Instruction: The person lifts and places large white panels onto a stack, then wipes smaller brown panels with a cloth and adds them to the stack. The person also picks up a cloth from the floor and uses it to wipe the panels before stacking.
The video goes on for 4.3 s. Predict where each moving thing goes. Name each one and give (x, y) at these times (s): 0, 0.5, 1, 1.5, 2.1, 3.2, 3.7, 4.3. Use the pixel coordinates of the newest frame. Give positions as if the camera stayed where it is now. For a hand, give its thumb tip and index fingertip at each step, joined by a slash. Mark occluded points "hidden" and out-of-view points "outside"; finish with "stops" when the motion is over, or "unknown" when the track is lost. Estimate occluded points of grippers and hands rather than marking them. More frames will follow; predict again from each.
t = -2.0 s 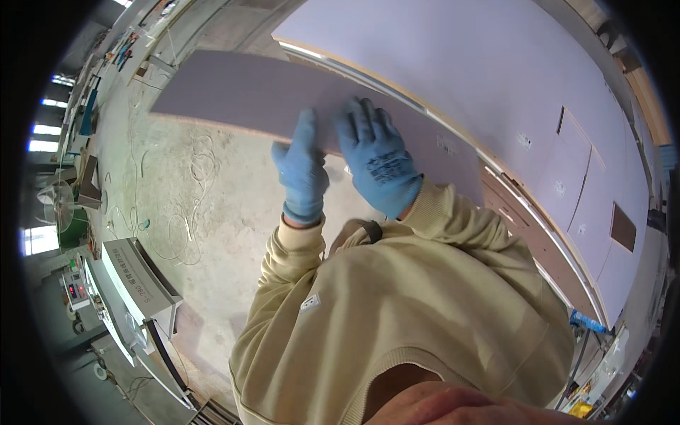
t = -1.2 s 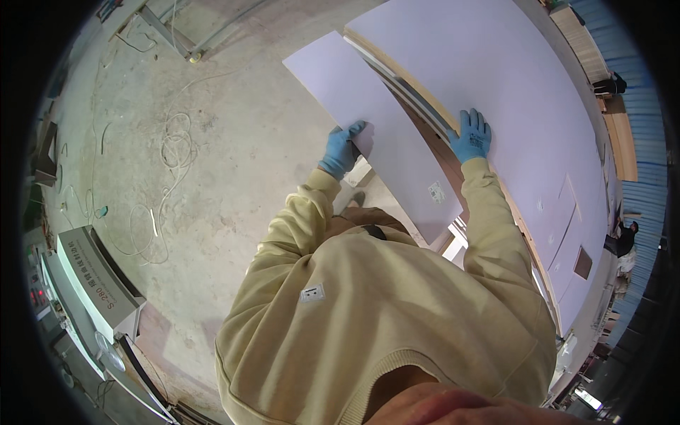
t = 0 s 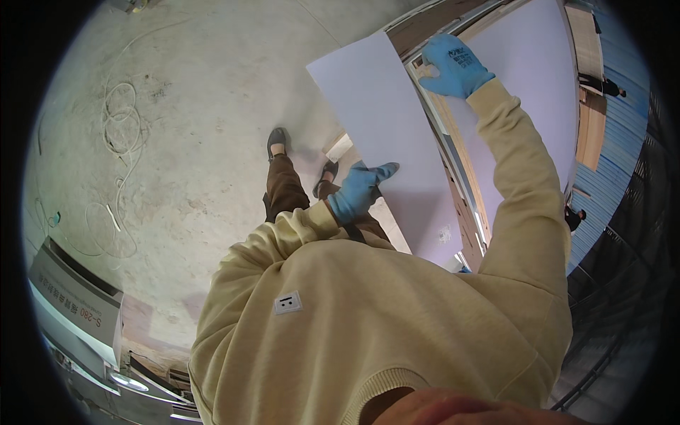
narrow white panel: (388, 141) (401, 129) (412, 133) (427, 126) (434, 113) (449, 114) (449, 114) hidden
large white panel: (531, 90) (533, 88) (541, 112) (560, 127) (556, 122) (536, 97) (538, 95) (549, 110)
left hand: (394, 169)/(399, 167) (413, 169)/(418, 176) (408, 178)/(410, 164) (410, 147)/(413, 147) (448, 150)/(454, 145) (407, 88)/(394, 64) (415, 80)/(416, 57) (418, 81)/(423, 58)
right hand: (424, 76)/(432, 62) (427, 69)/(436, 62) (429, 76)/(441, 66) (435, 82)/(448, 72) (427, 74)/(440, 64) (422, 74)/(435, 62) (417, 73)/(430, 63) (455, 65)/(462, 43)

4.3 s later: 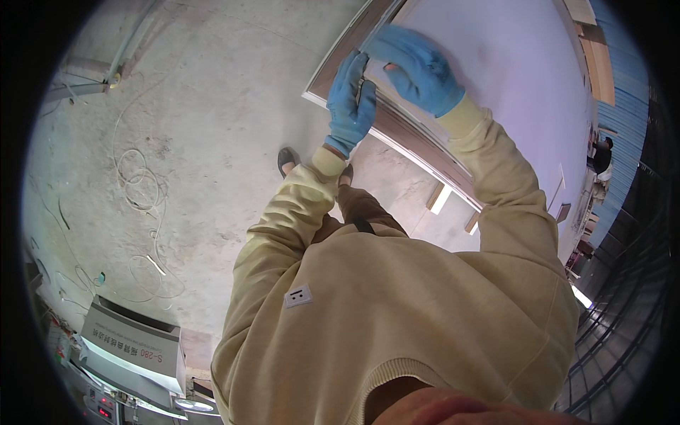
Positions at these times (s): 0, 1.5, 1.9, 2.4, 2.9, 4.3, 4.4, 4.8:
large white panel: (510, 74) (521, 133) (518, 112) (512, 96) (567, 170) stops
left hand: (368, 86)/(364, 61) (395, 62)/(370, 30) (381, 57)/(359, 30) (401, 68)/(378, 45) (500, 146)/(517, 121) (520, 230)/(534, 225) (521, 231)/(534, 225) (532, 244)/(544, 238)
right hand: (382, 65)/(377, 39) (461, 163)/(492, 143) (483, 185)/(505, 169) (482, 186)/(505, 167) (479, 182)/(507, 164) (509, 252)/(514, 252) (516, 252)/(519, 253) (538, 250)/(542, 253)

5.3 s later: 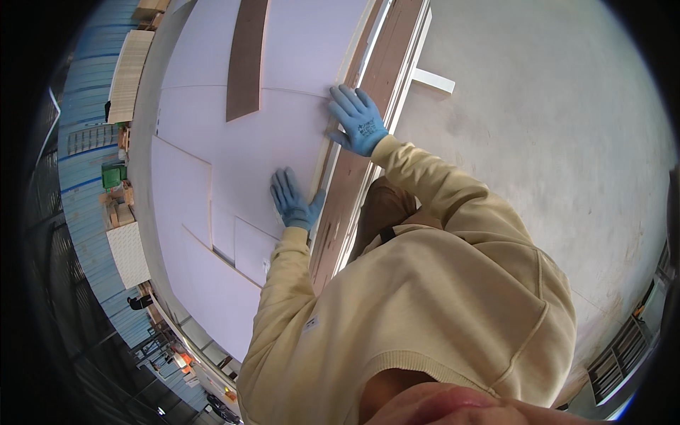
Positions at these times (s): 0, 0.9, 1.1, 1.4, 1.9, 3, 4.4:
narrow brown panel with white back: (246, 58) (249, 36) (250, 39) (256, 39) (282, 18) outside outside
large white panel: (303, 42) (303, 42) (303, 42) (303, 42) (303, 42) (303, 42) outside
left hand: (322, 191)/(287, 170) (266, 83)/(233, 84) (254, 83)/(224, 90) (272, 76)/(237, 87) (317, 51)/(298, 60) outside outside
right hand: (330, 134)/(330, 104) (355, 61)/(352, 38) (350, 43)/(344, 27) (334, 28)/(330, 13) (333, 29)/(339, 2) outside outside

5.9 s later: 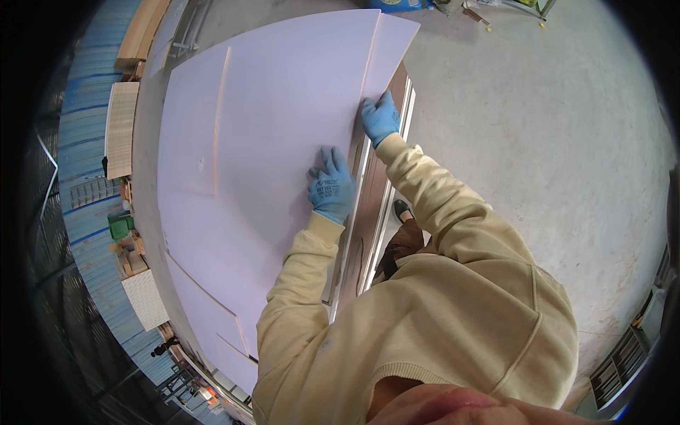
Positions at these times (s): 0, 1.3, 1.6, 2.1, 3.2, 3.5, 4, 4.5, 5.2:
narrow brown panel with white back: (387, 58) (377, 62) (374, 66) hidden hidden hidden hidden hidden hidden
large white panel: (282, 143) (280, 132) (281, 135) (271, 163) (285, 111) (277, 124) (281, 144) (277, 155) (290, 158)
left hand: (346, 173)/(331, 150) (348, 169)/(332, 148) (352, 175)/(321, 150) (342, 221)/(306, 200) (340, 216)/(306, 195) (342, 220)/(308, 195) (342, 219)/(309, 191) (305, 223)/(272, 235) (318, 258)/(333, 270)
right hand: (366, 101)/(379, 94) (366, 85)/(375, 80) (372, 78)/(386, 71) (368, 25)/(391, 13) (352, 27)/(356, 23) (362, 23)/(356, 20) (371, 19)/(364, 13) (371, 18)/(370, 16) (367, 18)/(366, 19)

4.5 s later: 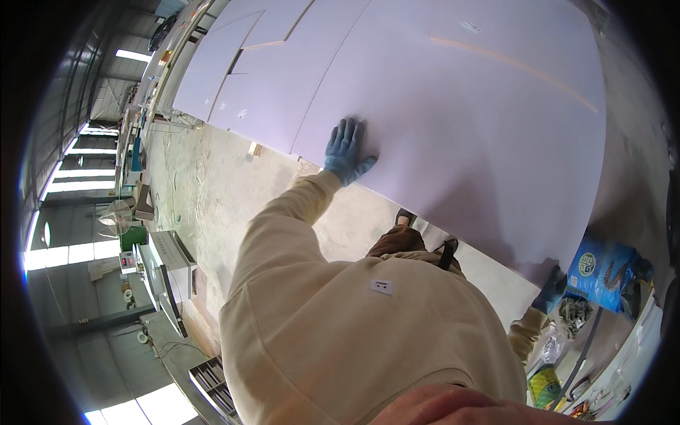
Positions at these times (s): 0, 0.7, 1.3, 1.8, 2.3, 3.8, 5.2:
large white panel: (457, 122) (449, 130) (513, 107) stops
medium white panel: hidden hidden hidden hidden hidden (339, 28) (370, 85)
left hand: (374, 157)/(364, 120) (341, 152)/(329, 162) (292, 144)/(288, 152) (267, 128)/(261, 138) (271, 133)/(263, 142) (308, 71)/(293, 68) (301, 59)/(307, 57)
right hand: (559, 268)/(562, 265) (557, 269)/(559, 264) (517, 231)/(541, 224) (277, 158)/(274, 131) (282, 155)/(280, 131) (390, 66)/(417, 60) (499, 96)/(504, 108)

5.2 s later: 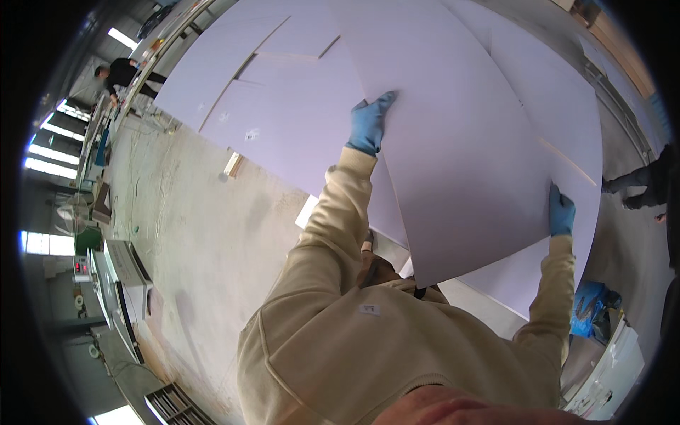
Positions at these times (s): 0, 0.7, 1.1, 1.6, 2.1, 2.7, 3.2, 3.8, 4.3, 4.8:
medium white panel: (452, 149) (361, 151) (361, 152) (367, 152) (315, 131) (306, 129) (306, 129) (319, 126) (370, 141) (370, 141)
left hand: (390, 95)/(390, 93) (320, 183)/(325, 182) (335, 185)/(341, 208) (323, 209)/(327, 213) (200, 134)/(199, 141) (212, 127)/(203, 134) (210, 131)/(204, 134) (209, 125)/(198, 131) (375, 149)/(366, 115) (454, 197)/(453, 160)
right hand: (555, 185)/(551, 192) (482, 115)/(494, 126) (483, 118)/(495, 128) (497, 119)/(509, 114) (403, 124)/(417, 106) (405, 128)/(413, 107) (405, 128)/(415, 107) (395, 125)/(413, 107) (468, 174)/(489, 158) (553, 301)/(569, 305)

